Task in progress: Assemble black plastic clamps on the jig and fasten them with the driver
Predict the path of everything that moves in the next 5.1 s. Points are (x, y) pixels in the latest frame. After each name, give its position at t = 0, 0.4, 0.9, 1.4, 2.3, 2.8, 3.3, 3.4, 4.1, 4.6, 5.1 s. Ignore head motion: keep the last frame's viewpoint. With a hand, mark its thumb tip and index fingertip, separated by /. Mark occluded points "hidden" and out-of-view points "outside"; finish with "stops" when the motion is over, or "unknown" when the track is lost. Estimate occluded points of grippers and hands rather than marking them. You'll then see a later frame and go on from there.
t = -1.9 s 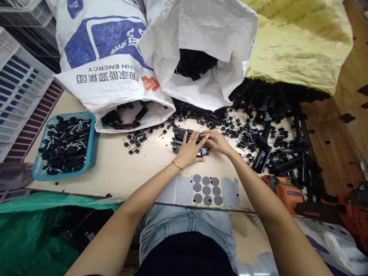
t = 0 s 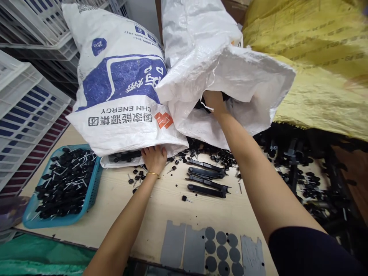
bunch of black plastic channels: hidden (237, 124) (262, 162) (257, 163) stops
black plastic clamp channel: hidden hidden hidden (302, 180) (219, 238) (220, 240) (221, 238) (222, 239) (221, 238) (219, 242) (220, 239)
short black ball-end arm: hidden hidden hidden (179, 197) (201, 238) (208, 233) (210, 229) stops
left hand: (163, 148)/(158, 144) (163, 149)/(157, 142) (156, 147)/(150, 141) (179, 201)/(180, 190) (200, 240)/(202, 235) (210, 237)/(209, 228) (213, 234)/(211, 224) (212, 232)/(210, 222) (213, 232)/(211, 225) (213, 228)/(215, 220) (210, 227)/(213, 220)
right hand: (202, 95)/(201, 93) (240, 145)/(237, 131) (258, 181)/(265, 168) (307, 203)/(309, 183) (222, 247)/(219, 227) (220, 247)/(216, 224) (221, 249)/(216, 225) (221, 249)/(216, 225) (221, 249)/(215, 225) (220, 250)/(215, 224) (221, 246)/(216, 222)

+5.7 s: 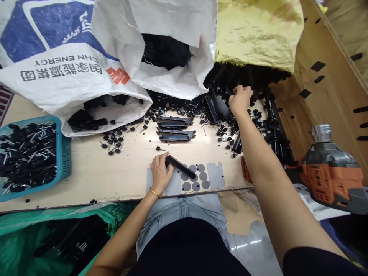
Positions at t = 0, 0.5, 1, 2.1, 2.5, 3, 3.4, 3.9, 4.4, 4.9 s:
black plastic clamp channel: (181, 166) (183, 167) (178, 160) (184, 184) (185, 188) (185, 188) (179, 176) (176, 168) (174, 167) (171, 167)
short black ball-end arm: (167, 163) (168, 159) (167, 183) (183, 215) (184, 222) (183, 223) (169, 198) (165, 191) (161, 185) (157, 180)
black forked clamp arm: hidden (248, 84) (208, 162) (199, 156) (207, 163) (202, 161) (208, 162) (205, 167) (202, 163) (200, 164)
left hand: (170, 163)/(169, 152) (181, 169)/(184, 163) (176, 162)/(177, 158) (188, 186)/(190, 181) (187, 190)/(188, 183) (186, 192)/(188, 185) (180, 176)/(184, 170) (175, 167)/(179, 159) (175, 167)/(179, 163) (156, 150)/(160, 146)
right hand: (235, 94)/(234, 90) (242, 102)/(246, 102) (221, 151)/(218, 148) (192, 157)/(188, 170) (196, 165)/(194, 175) (193, 166)/(194, 178) (198, 163)/(195, 172) (184, 170)/(184, 160) (186, 171)/(185, 163) (210, 134)/(207, 132)

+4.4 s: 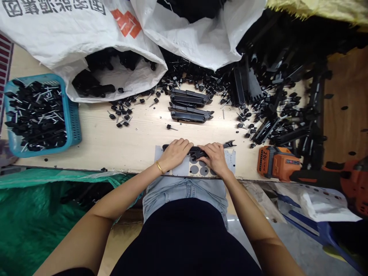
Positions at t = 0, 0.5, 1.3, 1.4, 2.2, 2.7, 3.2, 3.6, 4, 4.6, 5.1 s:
black plastic clamp channel: (185, 150) (182, 149) (182, 149) (182, 149) (181, 148) (182, 148) (182, 148) (178, 151) (178, 149) (183, 149) (192, 169)
short black ball-end arm: (170, 165) (167, 160) (167, 160) (167, 160) (166, 159) (166, 160) (165, 159) (166, 157) (172, 154) (170, 166) (198, 194)
black forked clamp arm: (216, 149) (214, 150) (214, 150) (214, 150) (212, 150) (213, 150) (214, 150) (212, 152) (212, 151) (213, 151) (221, 141)
black knob screw: (170, 127) (170, 126) (178, 130) (179, 129) (160, 145) (163, 145) (164, 144) hidden hidden hidden hidden
small black knob nut: hidden hidden (249, 112) (246, 117) (199, 149) (198, 150) (198, 150) hidden hidden hidden hidden
left hand: (186, 149)/(191, 146) (168, 129)/(172, 125) (176, 133)/(182, 129) (179, 132)/(183, 131) (157, 146)/(163, 143) (163, 148)/(167, 144) (164, 147)/(165, 144) (170, 161)/(158, 141) (171, 159)/(159, 141) (175, 153)/(178, 145) (196, 175)/(195, 170)
right hand: (197, 155)/(197, 146) (232, 117)/(229, 115) (246, 114)/(244, 111) (241, 120)/(240, 116) (199, 150)/(197, 149) (198, 152)/(196, 151) (199, 153)/(197, 149) (174, 156)/(161, 146) (176, 153)/(162, 145) (183, 177)/(177, 174) (211, 146)/(206, 158)

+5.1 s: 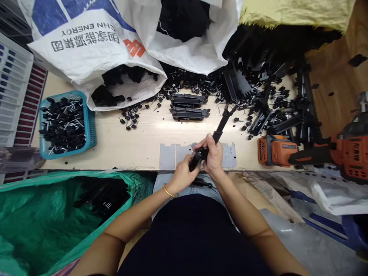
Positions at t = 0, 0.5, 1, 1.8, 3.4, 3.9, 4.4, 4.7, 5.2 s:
black plastic clamp channel: (195, 161) (192, 161) (190, 167) (188, 171) (183, 183) (194, 130) (194, 119) (192, 122) (192, 122)
short black ball-end arm: (202, 183) (199, 186) (199, 187) (197, 193) hidden hidden hidden hidden hidden
black forked clamp arm: (219, 133) (215, 136) (212, 133) (202, 135) (205, 184) (211, 130) (207, 118) stops
black plastic clamp channel: hidden hidden hidden hidden hidden hidden (245, 86) (223, 137) (205, 143)
left hand: (199, 165)/(197, 161) (195, 167)/(196, 165) (192, 163)/(199, 164) (190, 155)/(198, 162) (187, 212)/(194, 171) (207, 137)/(209, 127) (210, 126)/(207, 103) (150, 94)/(151, 86) (172, 134)/(171, 132)
right hand: (208, 132)/(205, 146) (204, 133)/(204, 148) (198, 134)/(195, 148) (194, 135)/(192, 151) (213, 185)/(197, 184) (236, 113)/(238, 112) (250, 91)/(252, 87) (231, 144)/(232, 138) (202, 146)/(203, 141)

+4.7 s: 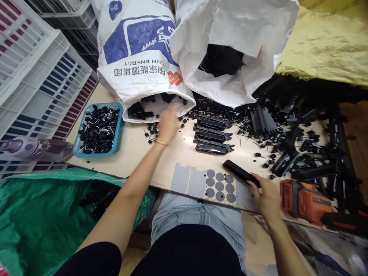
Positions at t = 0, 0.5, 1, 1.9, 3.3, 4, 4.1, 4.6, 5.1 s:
black plastic clamp channel: (241, 172) (220, 174) (212, 173) (211, 174) (213, 180) (212, 178) (208, 173) (213, 183) (211, 185)
short black ball-end arm: hidden (189, 159) (205, 169) (205, 168) (204, 169) (198, 196) (201, 197) (213, 212) (215, 215)
black forked clamp arm: hidden hidden hidden hidden hidden (263, 196) (263, 196) (251, 177) (233, 172)
left hand: (177, 118)/(179, 111) (190, 159)/(189, 156) (205, 170)/(204, 163) (205, 165)/(206, 160) (205, 169)/(209, 162) (211, 180)/(209, 177) (210, 178)/(204, 176) (219, 187)/(216, 187) (216, 190)/(216, 187)
right hand: (250, 182)/(250, 176) (218, 177)/(219, 171) (211, 177)/(210, 163) (210, 178)/(209, 163) unknown

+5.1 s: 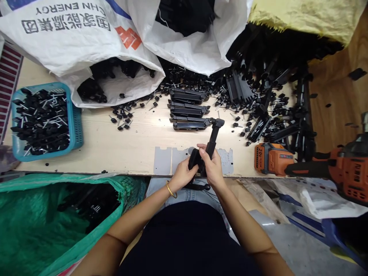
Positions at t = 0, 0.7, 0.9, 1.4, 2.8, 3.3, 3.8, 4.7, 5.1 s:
black plastic clamp channel: (193, 160) (194, 165) (194, 168) (194, 172) (192, 153) (190, 147) stops
short black ball-end arm: (199, 186) (199, 195) (199, 198) (202, 205) (180, 172) (177, 156) stops
black forked clamp arm: (212, 143) (220, 141) (218, 141) (210, 146) (221, 151) (220, 157) (217, 158) (221, 159) (222, 159)
black knob screw: hidden hidden hidden hidden hidden hidden (161, 125) (172, 141) hidden
small black knob nut: hidden hidden hidden hidden hidden (237, 118) (213, 147) (206, 151) hidden
left hand: (198, 164)/(199, 161) (199, 169)/(198, 165) (197, 172)/(195, 167) (196, 177)/(195, 174) (190, 157)/(192, 152) (163, 118)/(165, 112) (163, 128)/(161, 120) (173, 142)/(173, 138) (172, 149)/(173, 146)
right hand: (202, 148)/(200, 145) (212, 143)/(211, 156) (209, 145)/(208, 156) (202, 147)/(202, 160) (212, 151)/(211, 160) (234, 122)/(233, 119) (211, 149)/(213, 146) (207, 160)/(205, 148) (207, 160)/(206, 147)

